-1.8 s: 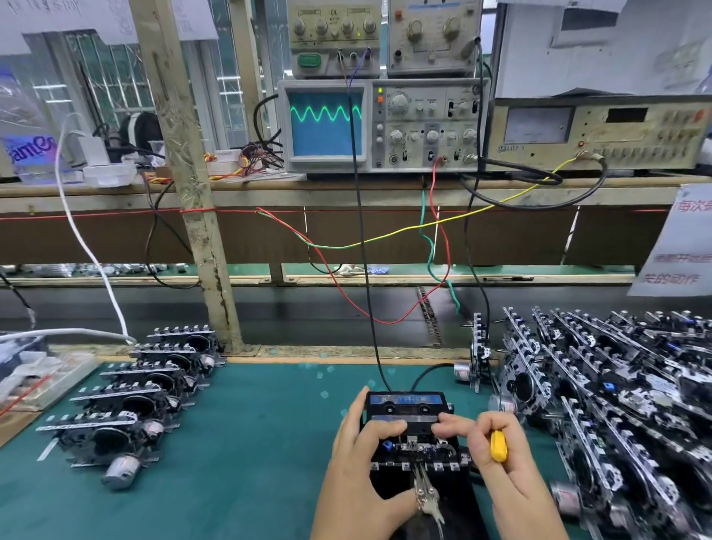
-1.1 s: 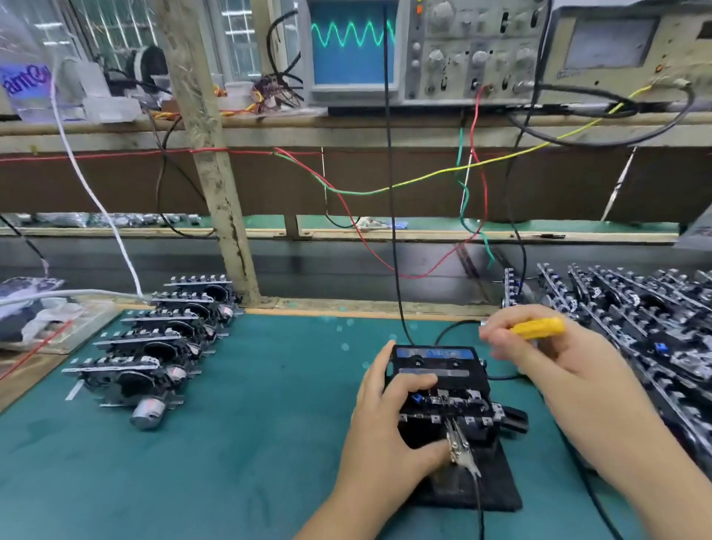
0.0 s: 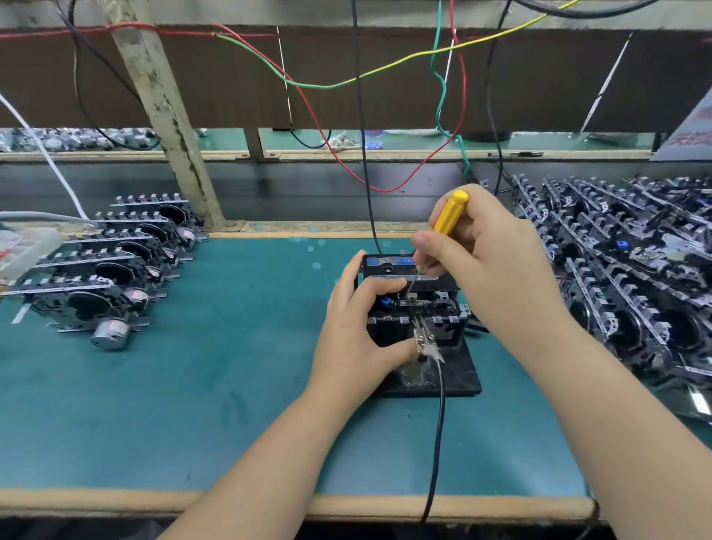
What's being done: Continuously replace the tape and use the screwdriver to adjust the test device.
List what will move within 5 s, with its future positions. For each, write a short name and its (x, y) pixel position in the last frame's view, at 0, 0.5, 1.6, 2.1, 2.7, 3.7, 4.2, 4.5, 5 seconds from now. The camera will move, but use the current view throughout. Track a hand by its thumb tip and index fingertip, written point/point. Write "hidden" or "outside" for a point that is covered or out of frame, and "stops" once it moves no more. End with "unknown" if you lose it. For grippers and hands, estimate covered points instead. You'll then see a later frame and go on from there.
yellow-handled screwdriver: (443, 226) (441, 225) (426, 216) (423, 221) (435, 218) (436, 225) (435, 221) (434, 215) (439, 217)
left hand: (426, 345)/(416, 288) (424, 344)/(409, 286) (425, 343)/(414, 287) (423, 344)/(413, 289) (428, 339)/(412, 286) (399, 286)/(394, 256) (398, 291)/(396, 266) (425, 327)/(411, 283) (423, 346)/(406, 286)
right hand: (419, 232)/(435, 236) (417, 231)/(433, 235) (415, 211)/(415, 191) (402, 227)/(416, 200) (417, 235)/(428, 193) (409, 252)/(415, 203) (409, 253)/(424, 206) (410, 238)/(411, 187) (410, 220)/(436, 221)

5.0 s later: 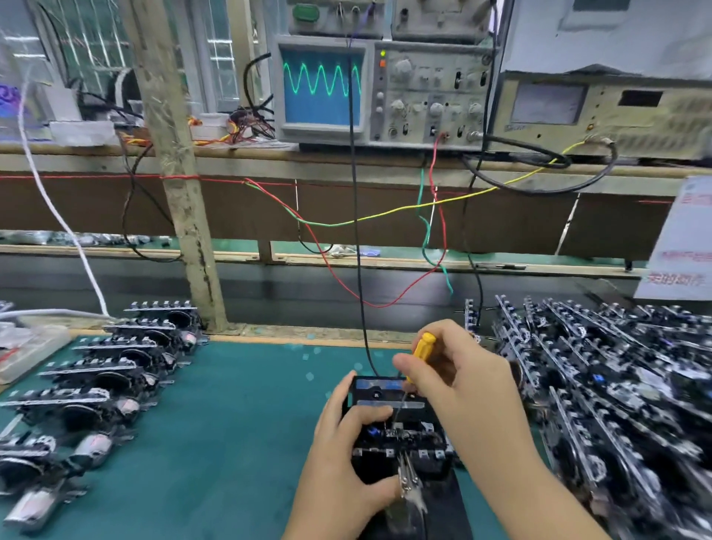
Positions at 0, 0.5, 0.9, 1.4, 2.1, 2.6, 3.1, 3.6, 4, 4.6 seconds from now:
yellow-handled screwdriver: (419, 356) (452, 391) (459, 420) (458, 422) (459, 420) (456, 422) (436, 427) (485, 368) outside outside
black cassette tape with blue label: (389, 395) (399, 396) (405, 405) (405, 406) (407, 407) (413, 407) (293, 429) (288, 441) (284, 453) (284, 453)
metal cassette deck mechanism: (400, 441) (402, 437) (404, 444) (403, 443) (404, 444) (403, 446) (396, 433) (437, 397) outside outside
metal test probe on black cable: (409, 482) (407, 483) (402, 479) (401, 478) (402, 479) outside stops
left hand: (410, 482)/(393, 414) (418, 494)/(397, 414) (418, 498)/(399, 418) (412, 492)/(400, 418) (407, 490)/(400, 421) (412, 415)/(395, 390) (303, 433)/(280, 425) (410, 395)/(393, 354) outside/(688, 242) outside
right hand: (393, 357)/(416, 360) (443, 387)/(440, 401) (430, 463)/(434, 411) (425, 464)/(436, 407) (421, 451)/(439, 411) (419, 466)/(443, 395) (432, 464)/(433, 417) (452, 407)/(482, 394) outside outside

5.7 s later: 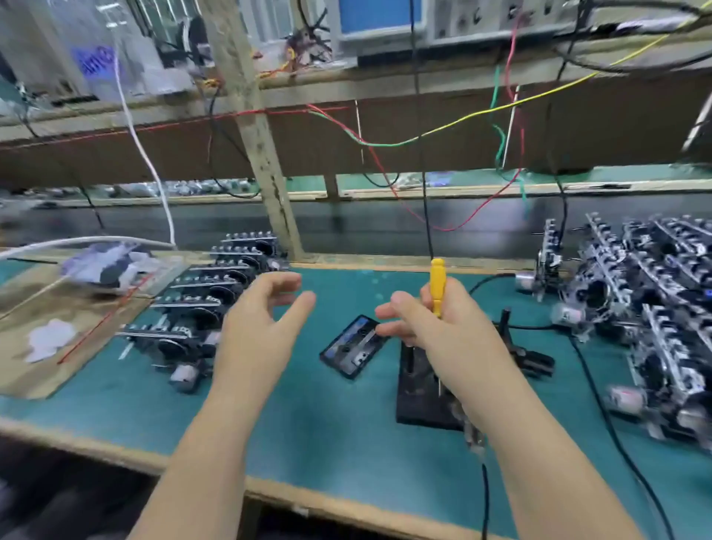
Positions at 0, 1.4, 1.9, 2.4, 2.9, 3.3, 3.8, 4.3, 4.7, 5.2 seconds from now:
yellow-handled screwdriver: (438, 298) (494, 271) (500, 286) (512, 286) (515, 289) (530, 284) (534, 296) (538, 301) (540, 300) (542, 305)
black cassette tape with blue label: (355, 345) (355, 345) (355, 345) (355, 345) (418, 279) (465, 304) (464, 309) (467, 309) (459, 310) (459, 307)
metal cassette deck mechanism: (172, 347) (453, 321) (455, 328) (457, 330) (459, 331) (465, 340) stops
metal test probe on black cable: (473, 434) (473, 434) (473, 434) (473, 434) (473, 434) (473, 434) (473, 434) (473, 434) (474, 421) (474, 379)
left hand: (308, 294)/(303, 282) (422, 352)/(413, 236) (417, 356)/(416, 266) (406, 362)/(400, 280) (405, 306)/(409, 282) (451, 318)/(461, 310) (442, 312)/(453, 314) (446, 348)/(459, 315) (477, 405)/(463, 327) (475, 386)/(463, 330)
right hand: (389, 294)/(415, 306) (459, 352)/(488, 292) (466, 366)/(480, 288) (508, 367)/(510, 302) (506, 367)/(511, 308) (480, 299)/(507, 299) (478, 303)/(503, 296) (481, 306)/(519, 306) (483, 303)/(517, 307) (484, 311)/(506, 302)

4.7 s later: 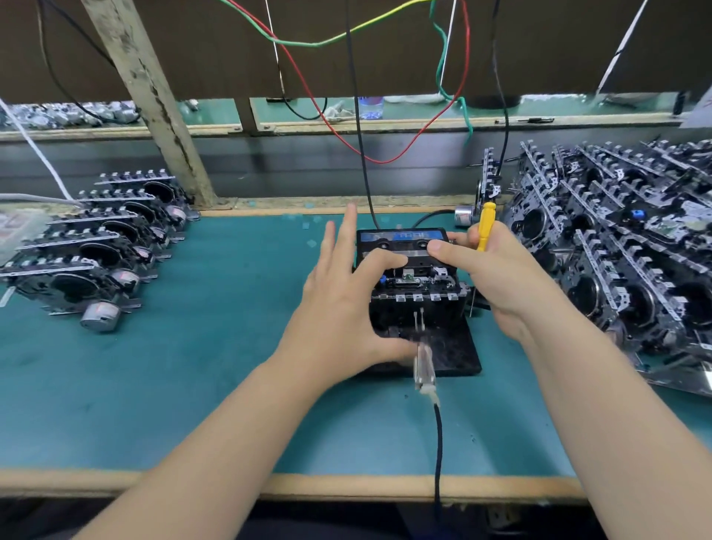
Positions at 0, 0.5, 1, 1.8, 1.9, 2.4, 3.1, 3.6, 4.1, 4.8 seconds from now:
yellow-handled screwdriver: (485, 232) (488, 237) (495, 246) (454, 185) (450, 188) (441, 194) (439, 191) (426, 190) (426, 183) (410, 183)
black cassette tape with blue label: (403, 248) (403, 244) (402, 239) (405, 245) (402, 246) (397, 247) (397, 248) (395, 247) (396, 244) (384, 237)
metal cassette deck mechanism: (414, 285) (414, 285) (411, 283) (413, 284) (412, 284) (412, 286) (413, 285) (412, 286) (411, 286) (397, 287)
metal test probe on black cable: (424, 367) (421, 323) stops
left hand: (425, 350)/(408, 267) (422, 329)/(408, 271) (428, 317)/(407, 259) (412, 321)/(408, 261) (411, 323)/(408, 261) (412, 322)/(409, 261) (412, 323)/(405, 262) (413, 323)/(409, 262) (413, 324)/(406, 265) (426, 318)/(411, 265)
right hand: (427, 240)/(461, 241) (429, 248)/(451, 237) (451, 245)/(464, 264) (430, 198)/(446, 183) (429, 200)/(442, 187) (420, 202)/(435, 195) (416, 199)/(440, 194) (399, 193)/(415, 174) (401, 186)/(403, 176) (385, 194)/(389, 202)

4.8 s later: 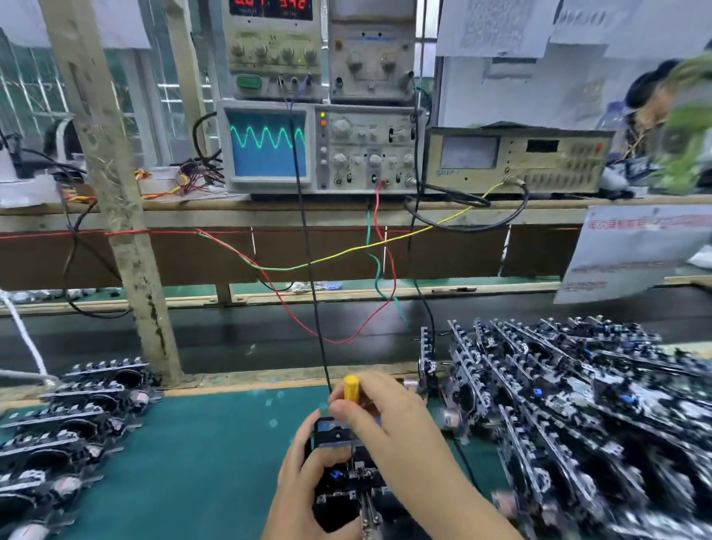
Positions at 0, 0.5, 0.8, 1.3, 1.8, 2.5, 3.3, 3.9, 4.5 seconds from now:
yellow-handled screwdriver: (352, 394) (364, 387) (357, 393) (413, 434) (419, 447) (422, 449) (420, 450) (394, 454) (446, 384)
black cassette tape with blue label: (336, 433) (341, 433) (348, 434) (360, 436) (362, 440) (364, 445) (376, 435) (253, 474) (241, 497)
metal cassette deck mechanism: (350, 482) (355, 483) (359, 481) (366, 477) (367, 485) (371, 486) (371, 480) (357, 462) (389, 405)
metal test probe on black cable: (370, 523) (372, 511) (375, 517) (378, 528) (380, 530) (380, 532) hidden hidden outside
left hand: (379, 515)/(361, 458) (366, 475)/(359, 435) unknown
right hand: (333, 404)/(336, 412) (347, 393)/(334, 367) (344, 400)/(342, 400) (396, 431)/(389, 425) (392, 474)/(392, 435) (387, 501)/(391, 438) (379, 496)/(401, 413) (378, 487)/(377, 446) (390, 426)/(429, 402)

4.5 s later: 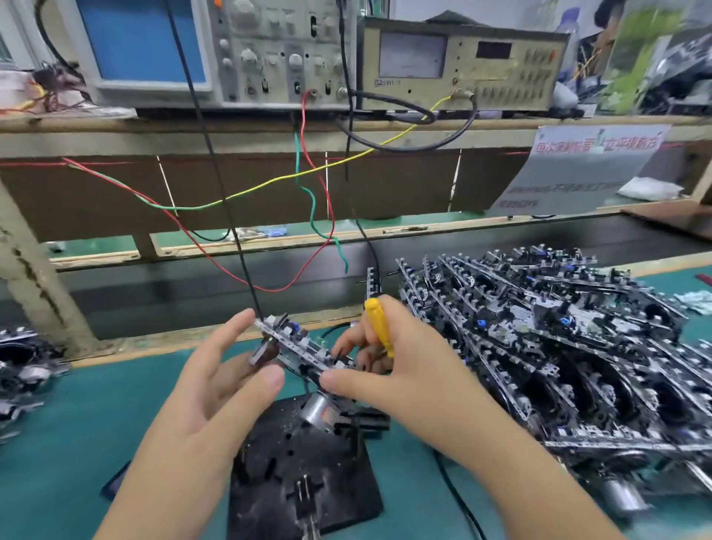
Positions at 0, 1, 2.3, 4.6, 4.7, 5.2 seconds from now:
yellow-handled screwdriver: (379, 325) outside (472, 318) (274, 348) (292, 348) (302, 371)
metal cassette deck mechanism: (306, 356) outside (604, 336) hidden hidden hidden
metal cassette deck mechanism: hidden hidden hidden (228, 388) (266, 397) (282, 423)
left hand: (287, 390)/(270, 318) (637, 339)/(603, 285) (463, 363)/(459, 316) (242, 469)/(157, 320) (239, 470)/(185, 324) (258, 476)/(244, 346)
right hand: (317, 378)/(359, 347) (696, 272)/outside (433, 330)/(454, 334) (212, 449)/(269, 356) (267, 453)/(286, 359) (302, 463)/(297, 380)

